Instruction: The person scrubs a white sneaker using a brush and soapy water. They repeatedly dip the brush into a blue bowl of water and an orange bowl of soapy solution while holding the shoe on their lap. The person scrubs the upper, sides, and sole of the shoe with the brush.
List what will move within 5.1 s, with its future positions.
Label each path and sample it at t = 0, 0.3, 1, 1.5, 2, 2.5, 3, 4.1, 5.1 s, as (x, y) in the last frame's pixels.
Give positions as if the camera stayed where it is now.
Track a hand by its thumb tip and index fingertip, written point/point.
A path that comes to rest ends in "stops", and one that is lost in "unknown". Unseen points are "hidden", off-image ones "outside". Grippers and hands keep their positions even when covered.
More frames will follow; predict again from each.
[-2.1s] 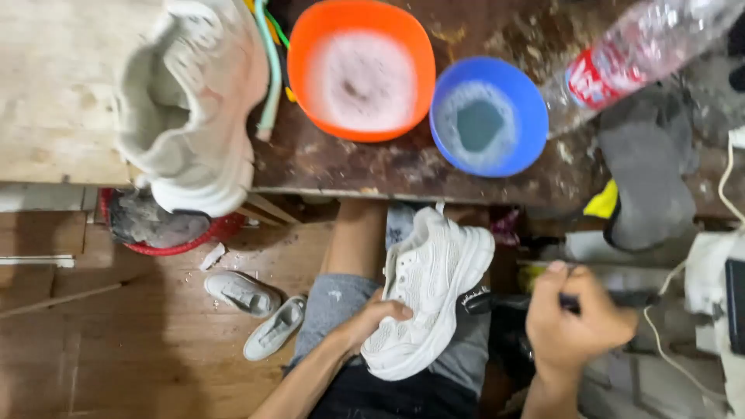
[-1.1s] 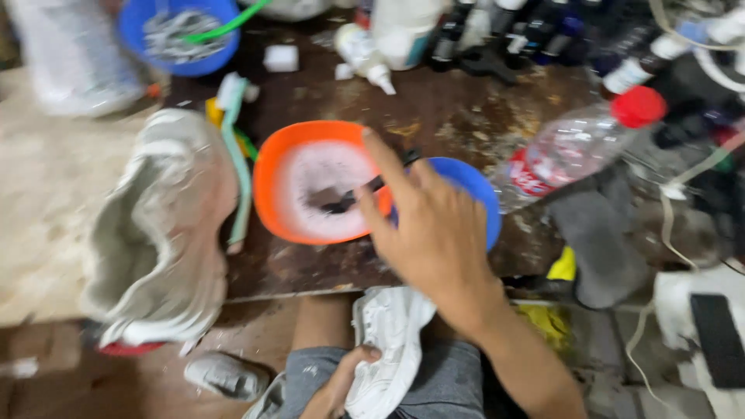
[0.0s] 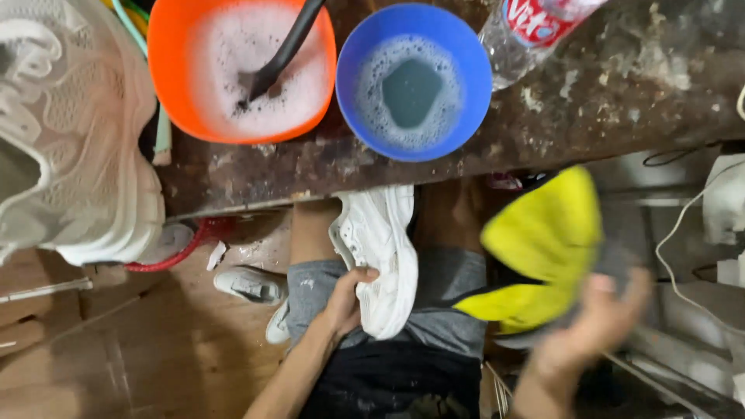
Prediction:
white sneaker: (380, 258) (369, 251) (381, 264) (367, 247) (351, 258) (362, 255) (347, 266) (350, 268) (349, 304)
gray and yellow cloth: (553, 262) (400, 268) (414, 302) (384, 329) (410, 349) (398, 291) (394, 257) (389, 260) (594, 138)
left hand: (374, 278)/(393, 257) (378, 263)/(390, 259) (383, 282)/(397, 284) (361, 265)/(359, 269) (341, 250)/(355, 238) (358, 264)/(366, 272) (370, 290)/(355, 262) (363, 283)/(368, 251) (338, 326)/(366, 301)
right hand: (599, 278)/(621, 258) (403, 292)/(401, 280) (444, 330)/(434, 319) (402, 369)/(389, 355) (433, 333)/(420, 324) (389, 311)/(417, 298) (392, 257)/(402, 241) (379, 257)/(400, 269) (575, 230)/(589, 237)

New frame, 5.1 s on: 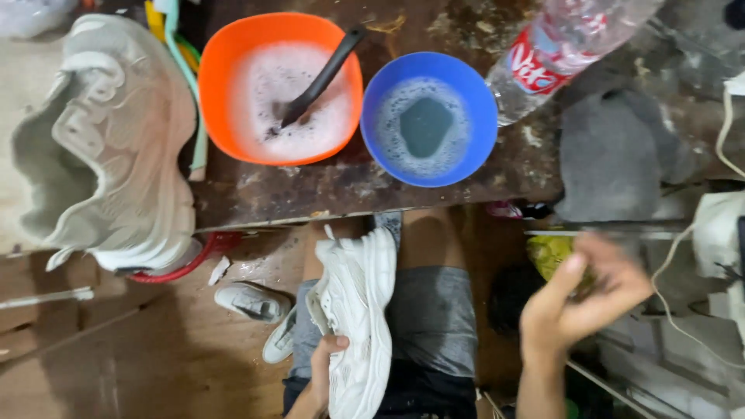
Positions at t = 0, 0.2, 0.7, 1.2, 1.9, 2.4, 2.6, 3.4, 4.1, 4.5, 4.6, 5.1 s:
white sneaker: (355, 320) (372, 330) (436, 344) (443, 314) (427, 326) (384, 324) (367, 325) (359, 317) (359, 316) stops
black brush: (319, 81) (319, 81) (319, 81) (319, 81) (319, 81) (319, 81) (319, 81) (327, 105) (331, 102) (345, 97) (364, 108) (495, 168)
left hand: (344, 341)/(371, 318) (352, 352)/(385, 334) (369, 335)/(374, 304) (358, 363)/(300, 317) (406, 342)/(386, 310) (368, 325)/(356, 316) (365, 312)/(365, 303) (356, 285)/(358, 291) (359, 284)/(356, 294) (364, 285)/(358, 295) stops
right hand: (585, 256)/(597, 264) (454, 323)/(455, 258) (466, 341)/(492, 253) (480, 306)/(498, 234) (458, 331)/(464, 273) (404, 324)/(427, 291) (419, 305)/(418, 269) (320, 68)/(342, 81) (338, 74)/(358, 82) (347, 96)/(374, 112) (375, 96)/(404, 119) (548, 162)/(553, 181)

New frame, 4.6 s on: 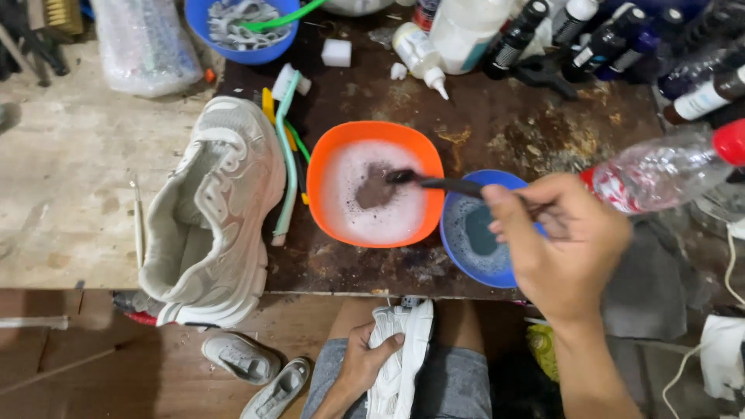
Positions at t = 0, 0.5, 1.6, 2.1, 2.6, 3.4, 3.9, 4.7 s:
white sneaker: (398, 361) (395, 359) (390, 365) (398, 373) (406, 401) outside stops
black brush: (463, 187) (559, 249) (554, 245) (556, 237) (505, 393) outside outside outside
left hand: (402, 335)/(396, 343) (398, 338)/(396, 347) (394, 343)/(396, 338) (403, 354)/(406, 352) (417, 359)/(417, 358) (468, 417)/outside (455, 402)/(434, 407) (463, 410)/(429, 413)
right hand: (491, 186)/(514, 207) (618, 255)/(619, 270) (570, 230)/(594, 242) (590, 229)/(596, 238) (523, 346)/(536, 381) (511, 398)/(522, 417) (496, 400)/outside (521, 416)/outside

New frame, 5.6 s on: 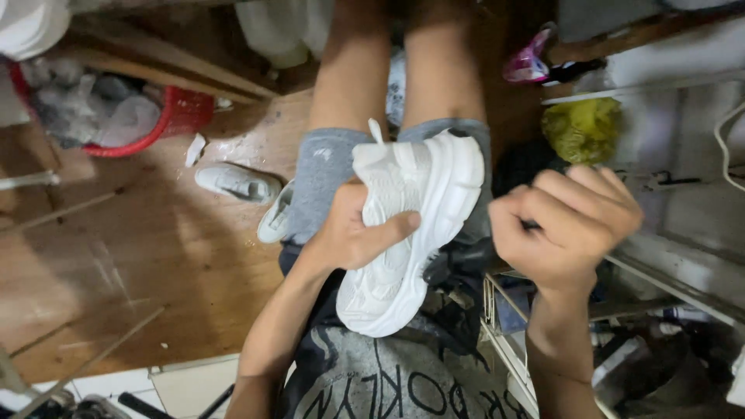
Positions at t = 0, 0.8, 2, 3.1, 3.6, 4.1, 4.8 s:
white sneaker: (405, 230) (382, 223) (399, 232) (382, 224) (380, 224) (384, 228) (376, 228)
black brush: (471, 253) (443, 252) (468, 196) (440, 252) (443, 249) (462, 238) (446, 235)
left hand: (415, 214)/(374, 227) (386, 199)/(356, 206) (420, 186)/(399, 207) (374, 192)/(371, 200) (372, 189)/(374, 188) (373, 201)/(370, 205) (372, 195)/(368, 196)
right hand: (541, 191)/(550, 238) (511, 202)/(518, 251) (545, 122)/(546, 176) (475, 209)/(479, 241) (471, 206)/(478, 236) (503, 196)/(510, 237) (480, 186)/(501, 228)

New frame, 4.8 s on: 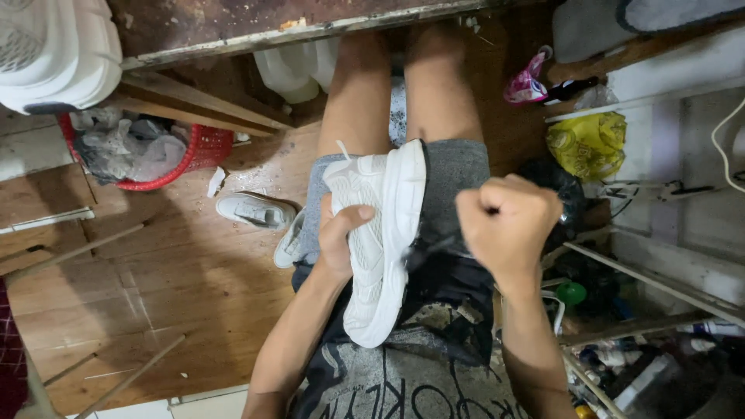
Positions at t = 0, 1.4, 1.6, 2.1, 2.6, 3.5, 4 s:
black brush: (442, 243) (432, 265) (430, 267) (437, 252) (431, 265) stops
left hand: (371, 208)/(367, 209) (368, 200)/(371, 198) (378, 203)/(379, 199) (367, 208)/(382, 178) (369, 217)/(388, 163) (367, 211)/(378, 189) (367, 203)/(372, 189)
right hand: (473, 196)/(494, 234) (456, 208)/(478, 246) (454, 207)/(475, 246) (479, 204)/(487, 247) (452, 208)/(474, 244) (452, 202)/(470, 243) (448, 208)/(469, 244)

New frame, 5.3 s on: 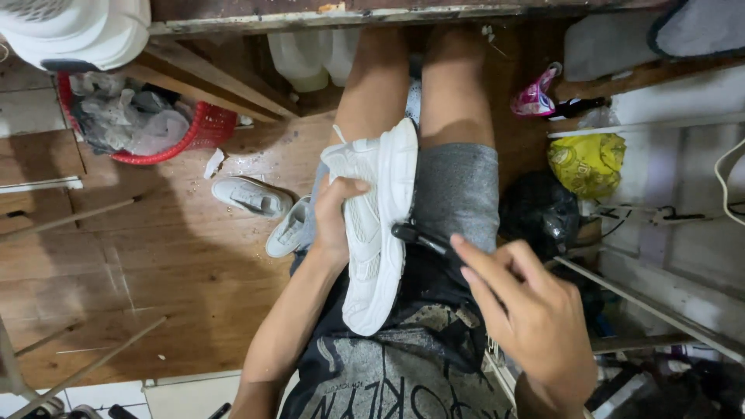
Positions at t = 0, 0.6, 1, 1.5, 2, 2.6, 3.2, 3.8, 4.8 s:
black brush: (445, 248) (439, 249) (436, 253) (421, 258) (418, 257) (421, 247) (442, 264) (430, 254) (519, 269)
left hand: (366, 186)/(357, 183) (378, 195)/(354, 207) (372, 190)/(371, 186) (364, 194)/(384, 160) (356, 189)/(375, 150) (359, 193)/(369, 155) (368, 192)/(378, 165) (367, 193)/(376, 155) (377, 186)/(414, 158)
right hand: (465, 272)/(456, 241) (447, 288)/(449, 252) (449, 295)/(450, 255) (431, 298)/(435, 263) (430, 296)/(431, 257) (435, 285)/(436, 252) (455, 306)/(456, 266) (442, 287)/(445, 253) (516, 264)/(560, 260)

